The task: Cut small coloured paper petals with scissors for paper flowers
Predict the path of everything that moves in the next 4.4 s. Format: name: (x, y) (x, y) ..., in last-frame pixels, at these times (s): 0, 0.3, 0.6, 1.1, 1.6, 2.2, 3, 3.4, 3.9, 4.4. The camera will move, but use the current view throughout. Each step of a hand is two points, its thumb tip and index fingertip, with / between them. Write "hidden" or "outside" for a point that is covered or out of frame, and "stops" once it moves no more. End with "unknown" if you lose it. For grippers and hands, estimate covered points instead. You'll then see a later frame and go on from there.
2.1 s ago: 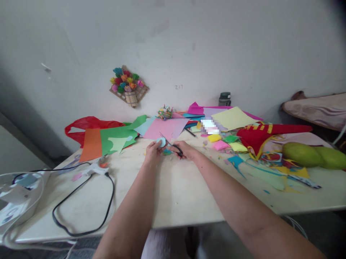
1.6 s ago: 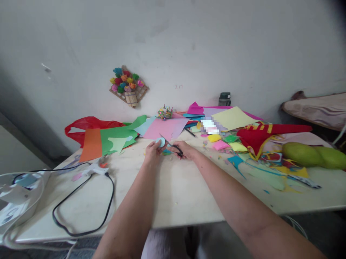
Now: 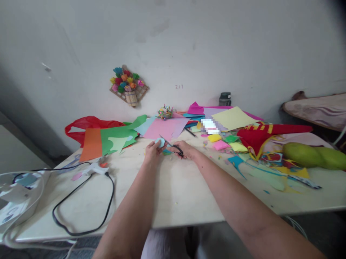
black-handled scissors: (172, 145) (172, 145) (172, 144) (172, 145) (172, 145) (172, 145) (177, 137) (174, 142) (173, 145) (173, 145)
small light blue paper piece: (160, 142) (159, 142) (160, 142) (161, 143) (161, 143) (161, 143) (167, 144) (163, 141) stops
left hand: (162, 140)/(160, 141) (162, 140)/(160, 142) (163, 140)/(161, 143) (163, 141)/(161, 141) (162, 142)/(161, 141) (162, 141)/(161, 141) (172, 145)/(169, 145) (167, 142)/(164, 144) stops
right hand: (168, 150)/(173, 151) (168, 150)/(173, 151) (167, 148)/(173, 151) (167, 149)/(174, 151) (167, 150)/(173, 151) (167, 149)/(173, 150) (171, 145)/(175, 139) (168, 146)/(173, 147) (168, 149)/(173, 150) (168, 149)/(173, 150)

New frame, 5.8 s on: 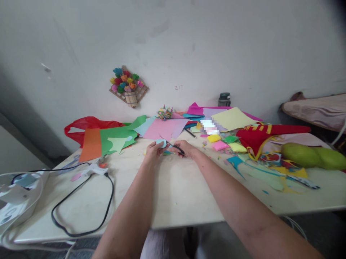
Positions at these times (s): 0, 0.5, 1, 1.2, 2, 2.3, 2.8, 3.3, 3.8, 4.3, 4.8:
black-handled scissors: (173, 146) (173, 145) (172, 146) (172, 146) (172, 145) (172, 145) (174, 140) (176, 138) (174, 142) stops
small light blue paper piece: (162, 144) (161, 143) (160, 143) (161, 143) (162, 143) (162, 143) (162, 141) (169, 144) (163, 141) stops
left hand: (164, 143)/(163, 142) (164, 142)/(163, 141) (163, 142)/(162, 141) (163, 141)/(162, 141) (163, 142)/(163, 141) (163, 142)/(162, 141) (164, 142)/(162, 143) (171, 147)/(168, 147) (166, 141)/(163, 143) stops
right hand: (168, 151)/(174, 151) (168, 150)/(175, 150) (167, 150)/(173, 150) (167, 149)/(173, 150) (167, 150)/(173, 149) (167, 150)/(173, 149) (169, 146)/(174, 145) (172, 145)/(175, 138) (167, 146)/(173, 147) stops

